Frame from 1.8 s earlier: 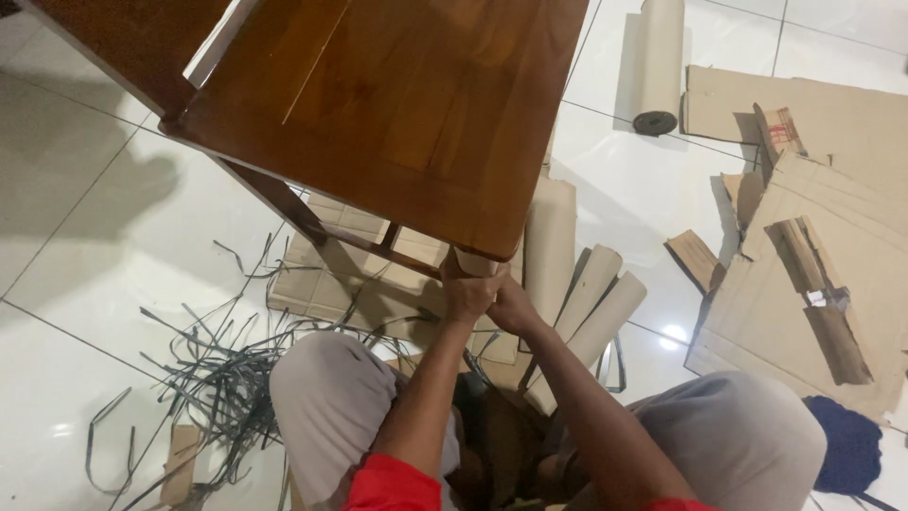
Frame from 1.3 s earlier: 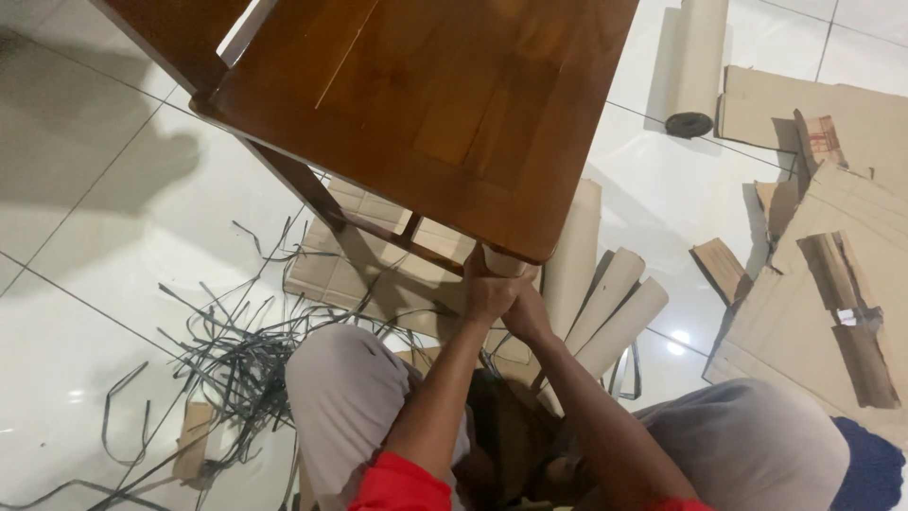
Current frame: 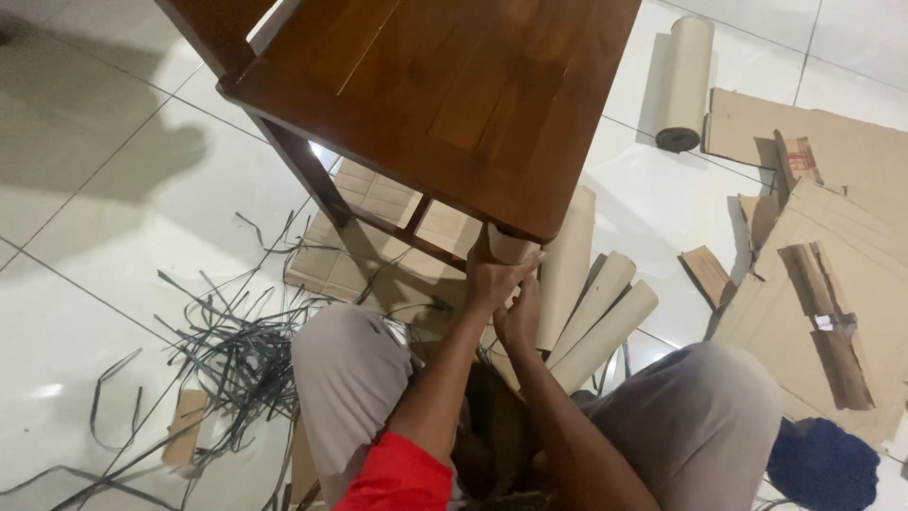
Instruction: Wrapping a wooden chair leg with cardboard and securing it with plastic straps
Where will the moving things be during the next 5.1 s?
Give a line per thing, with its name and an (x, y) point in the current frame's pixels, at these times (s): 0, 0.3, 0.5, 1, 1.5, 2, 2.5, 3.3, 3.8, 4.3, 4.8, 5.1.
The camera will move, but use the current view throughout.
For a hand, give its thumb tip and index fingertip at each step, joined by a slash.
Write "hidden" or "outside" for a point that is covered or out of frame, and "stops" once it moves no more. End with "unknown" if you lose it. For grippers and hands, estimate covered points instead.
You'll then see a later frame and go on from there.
cardboard sleeve: (511, 247) (498, 253) (503, 259) (493, 257) (496, 256) (493, 255) (494, 247) (498, 238) (496, 240) (499, 256) (511, 254) (511, 254)
bundle of corrugated cardboard strips: (586, 295) (586, 295) (586, 295) (586, 295) (586, 295) (586, 295) (588, 262) (608, 293) stops
left hand: (547, 259)/(507, 218) (518, 278)/(477, 220) (492, 274)/(452, 229) (497, 280)/(465, 234) (500, 274)/(474, 233) (504, 275)/(471, 237) (509, 269)/(481, 236) (513, 261)/(482, 227) (506, 272)/(476, 233) (419, 289)/(399, 276) (361, 343)/(347, 337) (358, 344)/(346, 340)
right hand: (500, 299)/(518, 265) (496, 283)/(497, 273) (481, 287)/(524, 262) (483, 292)/(507, 262) (475, 349)/(473, 327) (479, 354)/(474, 339) (568, 279)/(571, 264) (594, 294)/(579, 278) (489, 263)/(517, 220) (466, 277)/(521, 250) (486, 285)/(554, 262) (512, 294)/(550, 301)

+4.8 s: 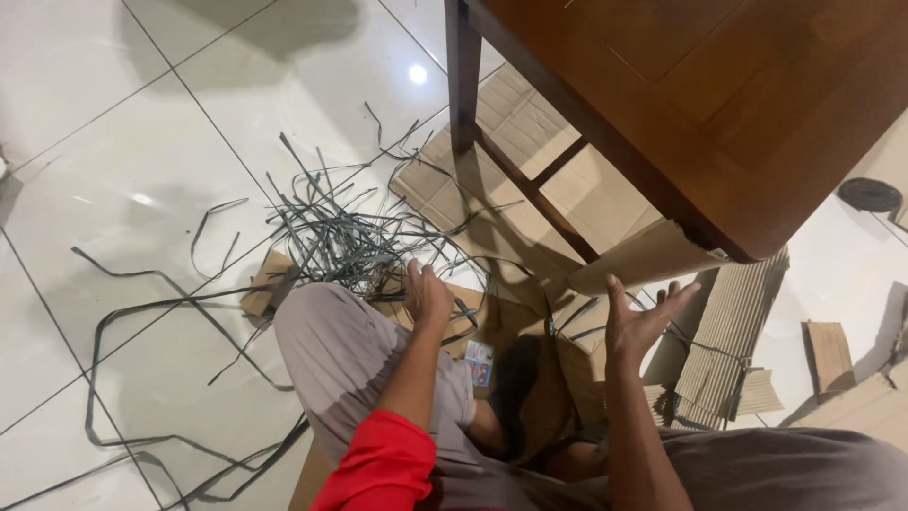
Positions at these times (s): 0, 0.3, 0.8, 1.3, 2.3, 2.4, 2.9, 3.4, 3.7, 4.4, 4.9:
short black plastic strap: hidden hidden hidden hidden (334, 168) (329, 155) (433, 253) (460, 266) (489, 299) (563, 315) (540, 298)
left hand: (443, 284)/(431, 273) (438, 284)/(427, 275) (412, 255)/(405, 251) (375, 243)/(368, 241) (356, 197)/(354, 192) (345, 185)/(342, 181) (430, 278)/(437, 276) (451, 276)/(453, 273) (473, 309)/(478, 303) (407, 268)/(408, 270) (511, 306)/(523, 280)
right hand: (606, 278)/(695, 283) (626, 297)/(657, 318) (541, 309)/(540, 316) (555, 304)/(550, 311) (572, 307)/(569, 313) (568, 300)/(570, 308) (540, 294)/(539, 300) (523, 300)/(519, 302) (505, 292)/(499, 300) (608, 325)/(600, 326) (569, 303)/(565, 312)

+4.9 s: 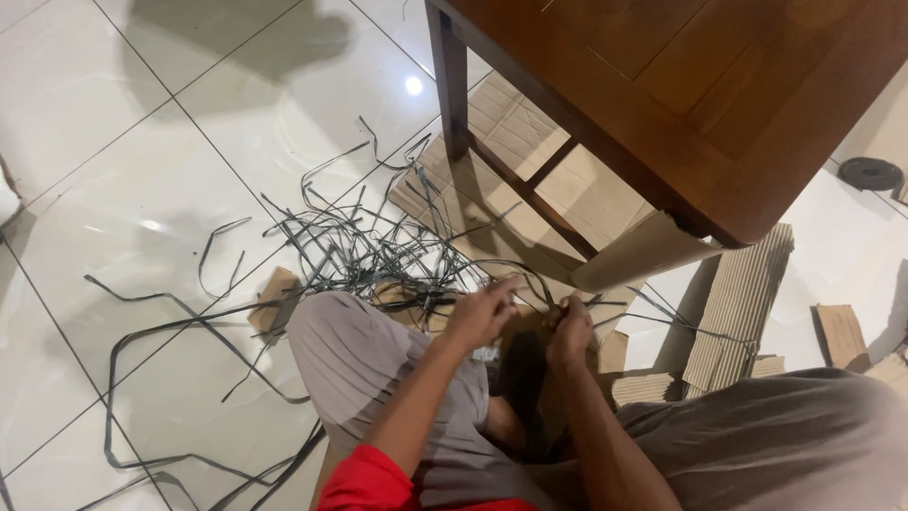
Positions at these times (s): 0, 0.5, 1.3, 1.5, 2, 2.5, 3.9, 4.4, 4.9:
cardboard sleeve: (641, 251) (641, 251) (638, 254) (642, 240) (646, 235) (641, 237) (660, 233) stops
short black plastic strap: (539, 297) (517, 285) (796, 305) (708, 252) (685, 247) (597, 196) (601, 267) (623, 276) (630, 269)
left hand: (510, 307)/(520, 280) (510, 272)/(521, 281) (658, 280)/(610, 220) (675, 260)/(624, 200) (689, 265)/(659, 206) (618, 219)/(638, 187) (648, 257)/(638, 259) (665, 273)/(651, 279) (660, 265)/(649, 273)
right hand: (569, 299)/(566, 308) (531, 287)/(523, 285) (834, 321)/(828, 313) (737, 238)/(726, 232) (666, 264)/(669, 218) (637, 251)/(664, 218) (692, 246)/(682, 224) (686, 260)/(677, 264) (649, 279)/(649, 274)

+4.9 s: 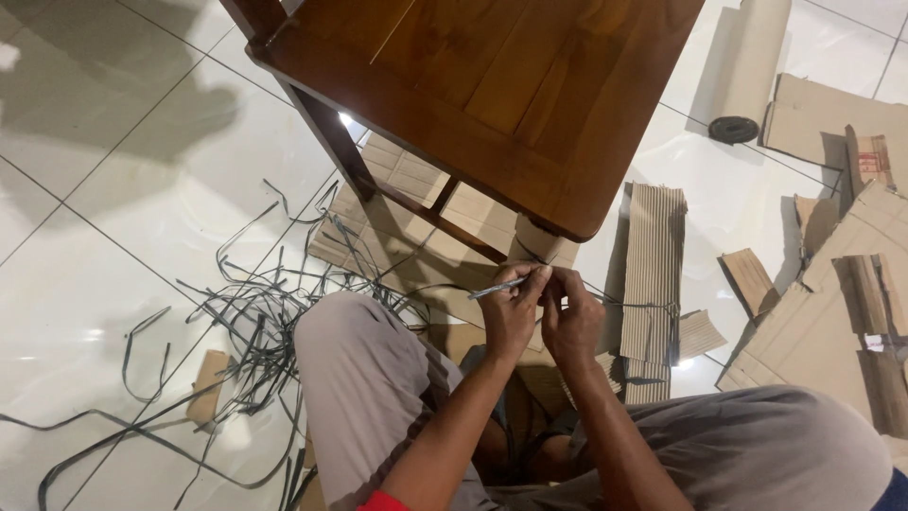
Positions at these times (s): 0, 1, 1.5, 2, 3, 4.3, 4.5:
short black plastic strap: (526, 275) (532, 270) (538, 266) (535, 263) (535, 262) stops
left hand: (547, 267)/(543, 275) (529, 289)/(533, 280) (528, 286)/(532, 279) (526, 291)/(532, 290) (509, 258)/(528, 263) (508, 259)/(511, 271) (497, 256)/(501, 263)

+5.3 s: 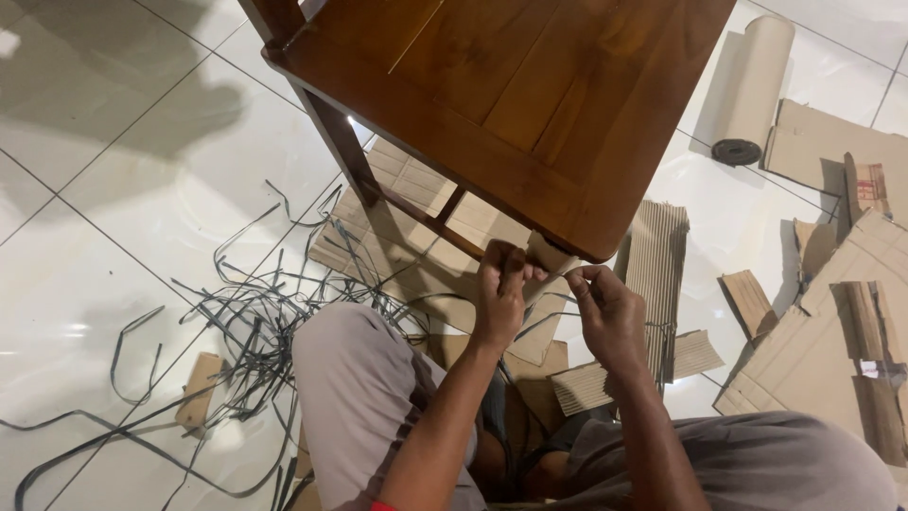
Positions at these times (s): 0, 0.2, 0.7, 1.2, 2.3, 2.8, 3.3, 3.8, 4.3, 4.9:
left hand: (520, 251)/(523, 270) (519, 252)/(521, 272) (550, 299)/(554, 306) (535, 277)/(541, 285) (548, 278)/(550, 280) (547, 279)/(547, 278) (545, 276)/(551, 274) (543, 279)/(546, 275) (541, 289)/(547, 285) (538, 284)/(544, 281)
right hand: (571, 280)/(568, 282) (572, 274)/(566, 278) (567, 286)/(558, 286) (548, 290)/(546, 286) (560, 284)/(563, 287) (566, 285)/(566, 287) (567, 284)/(562, 282) (552, 288)/(551, 293) stops

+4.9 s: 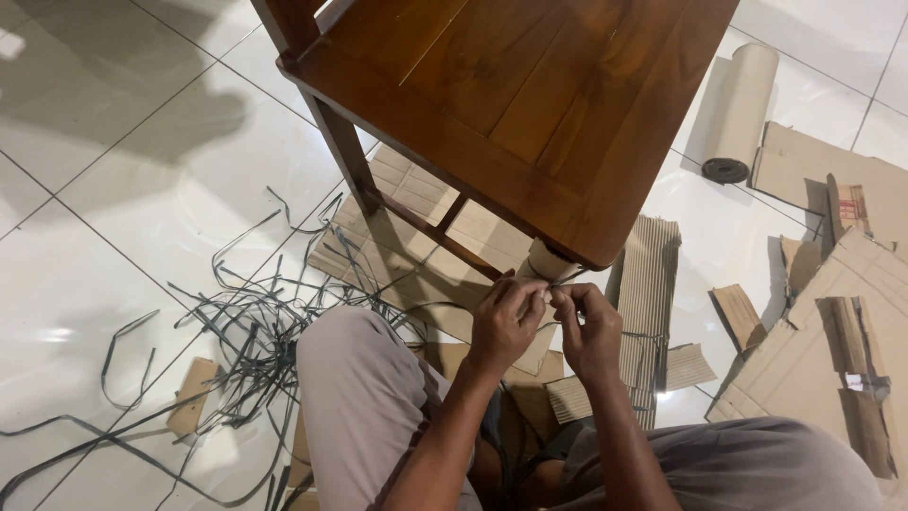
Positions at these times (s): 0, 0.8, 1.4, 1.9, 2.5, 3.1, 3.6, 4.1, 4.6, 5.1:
short black plastic strap: (553, 282) (557, 282) (557, 282) (565, 280) (563, 282) (550, 279) (550, 262) stops
left hand: (540, 288)/(546, 285) (545, 289)/(550, 290) (545, 283)/(549, 287) (551, 284)/(552, 285) (535, 283)/(539, 285) (519, 286)/(521, 288) (456, 291)/(456, 297) (424, 305)/(426, 306) (410, 313)/(410, 311) (424, 321)/(423, 314)
right hand: (560, 291)/(557, 301) (592, 287)/(582, 296) (590, 261)/(580, 275) (600, 265)/(606, 285) (623, 273)/(614, 281) (592, 283)/(583, 285) (556, 301)/(527, 305) (517, 307)/(485, 318) (460, 325)/(473, 328) (457, 344)/(462, 351)

